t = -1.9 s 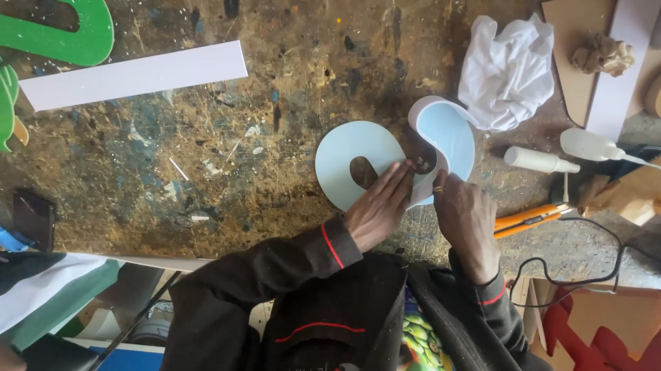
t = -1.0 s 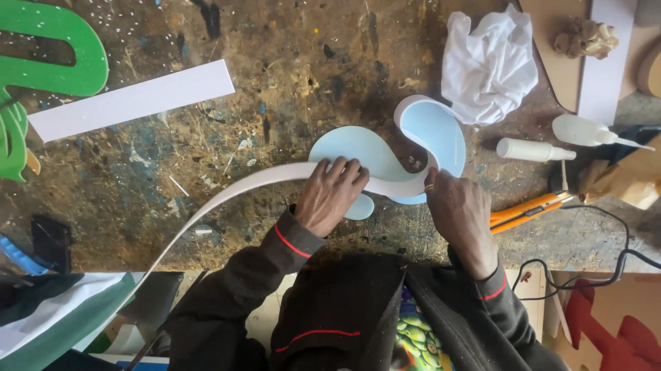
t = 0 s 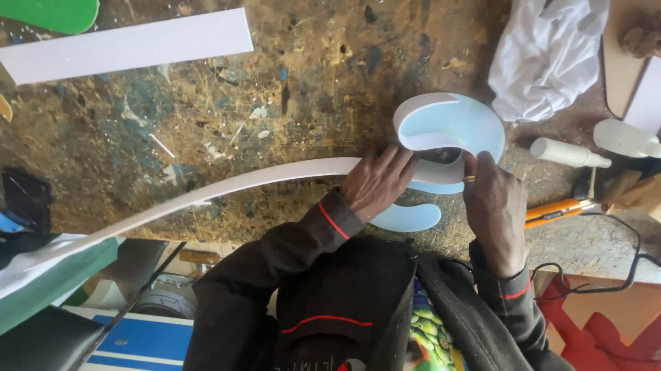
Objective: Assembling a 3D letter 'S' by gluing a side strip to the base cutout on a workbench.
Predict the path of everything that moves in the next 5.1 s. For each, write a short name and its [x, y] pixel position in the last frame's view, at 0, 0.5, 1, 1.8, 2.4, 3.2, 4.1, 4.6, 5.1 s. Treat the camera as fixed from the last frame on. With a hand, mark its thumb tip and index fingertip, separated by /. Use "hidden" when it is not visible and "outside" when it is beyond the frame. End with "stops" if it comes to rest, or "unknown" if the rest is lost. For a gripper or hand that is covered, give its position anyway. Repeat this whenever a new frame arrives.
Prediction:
long flexible white side strip: [325, 167] [326, 166] [336, 166] [338, 167] [335, 165] [337, 170] [347, 176] [344, 172] [343, 170]
translucent glue squeeze bottle: [624, 138] [624, 138] [624, 138] [624, 138] [624, 138] [507, 203] [502, 208] [487, 203] [498, 202]
left hand: [409, 167]/[413, 154] [417, 172]/[427, 161] [428, 173]/[435, 164] [439, 171]/[442, 167] [438, 168]/[439, 165] [434, 169]/[439, 166] [448, 175]/[439, 171] [444, 171]/[436, 169] [432, 170]/[434, 170]
right hand: [470, 152]/[472, 182] [482, 152]/[462, 170] [480, 154]/[466, 171] [478, 154]/[464, 170] [532, 170]/[515, 182] [504, 226]/[517, 212] [507, 219]/[507, 209] [491, 214]/[498, 207] [499, 211]/[506, 205]

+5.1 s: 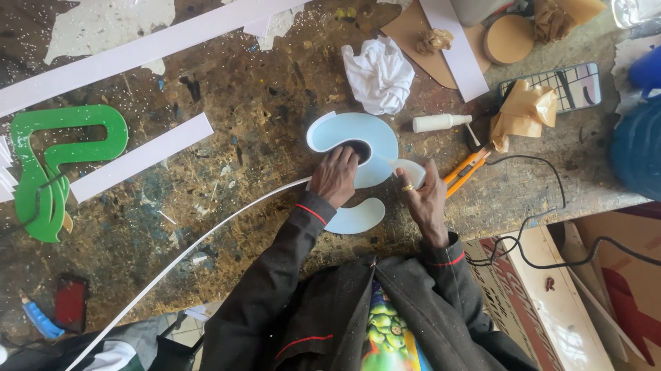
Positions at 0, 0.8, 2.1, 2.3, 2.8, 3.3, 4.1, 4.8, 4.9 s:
light blue letter S cutout: [365, 174] [365, 174] [365, 164] [360, 159] [357, 147] [359, 145] [358, 143] [351, 140] [350, 139]
translucent glue squeeze bottle: [409, 172] [425, 168] [421, 137] stops
left hand: [352, 168]/[353, 167] [348, 170]/[352, 166] [353, 157]/[351, 159] [349, 153]/[348, 156] [353, 153]/[350, 151] [355, 153]/[352, 148] [343, 165]/[342, 150] [338, 156]/[335, 146] [338, 157]/[334, 148]
right hand: [397, 169]/[408, 168] [410, 170]/[425, 164] [380, 152]/[383, 134] [365, 152]/[370, 176] [360, 146]/[368, 173] [358, 145]/[370, 170] [364, 146]/[367, 174] [364, 149]/[367, 167] [363, 150]/[365, 165]

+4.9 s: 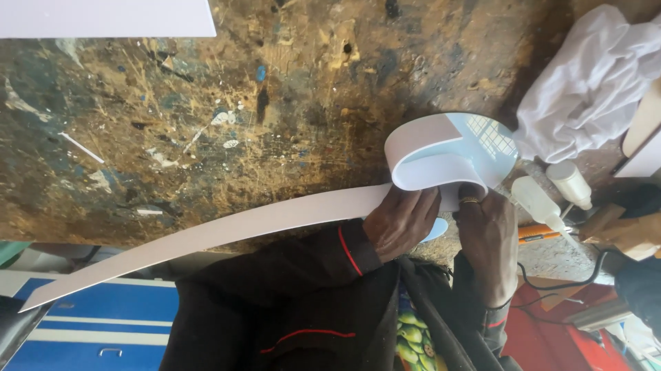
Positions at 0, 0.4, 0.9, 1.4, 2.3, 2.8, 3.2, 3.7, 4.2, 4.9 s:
light blue letter S cutout: [462, 173] [461, 176] [462, 180] [465, 187] [474, 180] [472, 182] [473, 183] [474, 198] [454, 212] [445, 197]
long flexible white side strip: [336, 205] [335, 208] [336, 207] [339, 211] [350, 207] [352, 205] [355, 206] [363, 213] [334, 214] [328, 209]
translucent glue squeeze bottle: [536, 201] [536, 201] [536, 201] [536, 201] [536, 201] [536, 201] [536, 201] [536, 201] [536, 201] [499, 252]
left hand: [435, 202]/[438, 185] [434, 200]/[436, 181] [438, 197]/[442, 183] [439, 198]/[448, 184] [452, 192]/[459, 180] [455, 193]/[460, 178] [459, 193]/[461, 179] [460, 191]/[465, 183] [427, 192]/[447, 188] [423, 184]/[435, 186]
right hand: [468, 198]/[455, 215] [471, 204]/[452, 216] [478, 188]/[453, 216] [487, 202]/[462, 226] [496, 201]/[498, 186] [465, 200]/[522, 176] [462, 203]/[512, 177] [497, 221]/[512, 184] [489, 221]/[517, 198] [492, 271]/[493, 253]

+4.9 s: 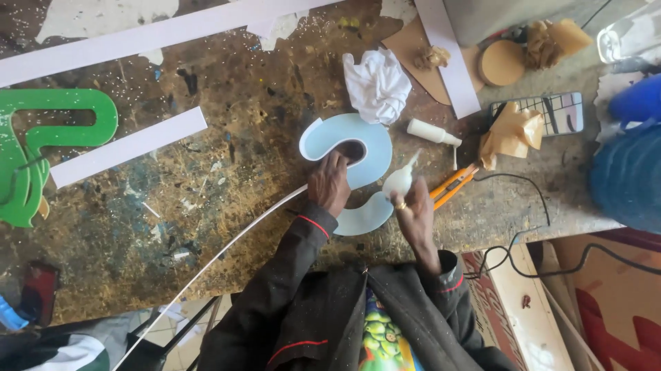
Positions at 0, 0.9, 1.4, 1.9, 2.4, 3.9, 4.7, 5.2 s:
translucent glue squeeze bottle: [399, 182] [374, 195] [381, 195] [389, 198] [401, 123] stops
small white spray bottle: [431, 132] [431, 132] [431, 132] [431, 132] [435, 130] [395, 199] [429, 153] [426, 145]
right hand: [392, 191]/[398, 186] [365, 199]/[377, 198] [371, 198]/[385, 196] [380, 197]/[389, 196] [402, 138]/[411, 127] [383, 189]/[394, 213] [403, 157]/[400, 174] [360, 158]/[358, 157]

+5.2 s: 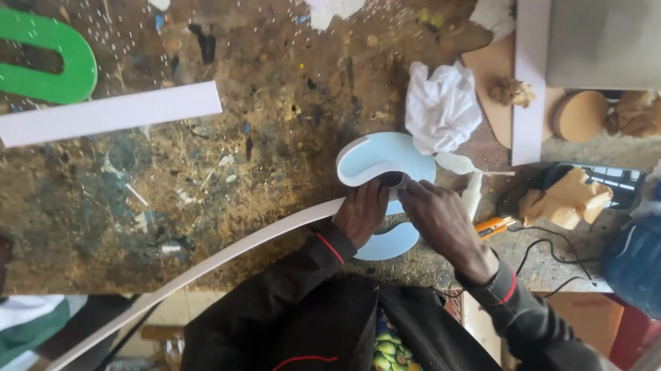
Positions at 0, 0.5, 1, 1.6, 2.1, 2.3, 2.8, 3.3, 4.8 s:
light blue letter S cutout: [393, 201] [391, 197] [380, 203] [381, 199] [382, 196] [382, 195] [383, 195] [383, 195] [382, 211]
long flexible white side strip: [310, 214] [314, 214] [303, 219] [308, 223] [310, 226] [312, 228] [314, 226] [312, 227] [363, 200]
left hand: [375, 199]/[385, 186] [378, 197]/[384, 185] [343, 204]/[345, 201] [345, 200]/[345, 199] [345, 200]/[345, 203] [345, 198]/[346, 204] [347, 201]/[349, 206] [347, 205]/[349, 206] [348, 206]/[354, 204]
right hand: [407, 202]/[404, 199] [406, 196]/[404, 201] [408, 195]/[407, 206] [404, 190]/[403, 203] [402, 190]/[402, 201] [402, 189]/[401, 198] [401, 189]/[402, 198] [398, 191]/[397, 197] [391, 270]/[388, 242]

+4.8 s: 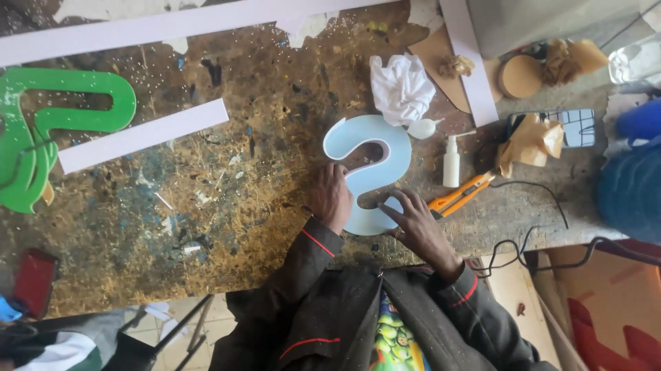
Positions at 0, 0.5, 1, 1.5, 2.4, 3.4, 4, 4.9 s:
translucent glue squeeze bottle: [422, 129] [422, 129] [422, 129] [407, 197] [383, 200] [427, 211] [440, 143] [440, 143]
left hand: [340, 180]/[345, 176] [345, 175]/[347, 174] [345, 173]/[347, 172] [343, 174]/[345, 172] [344, 173]/[345, 171] [345, 174]/[345, 172] [345, 174]/[345, 172] [348, 169]/[350, 171]
right hand: [390, 235]/[380, 205] [377, 245]/[376, 216] [423, 162]/[430, 156] [397, 196]/[409, 198] [375, 203]/[387, 199] [417, 212]/[428, 206] [433, 151]/[462, 133] [363, 253]/[366, 221]

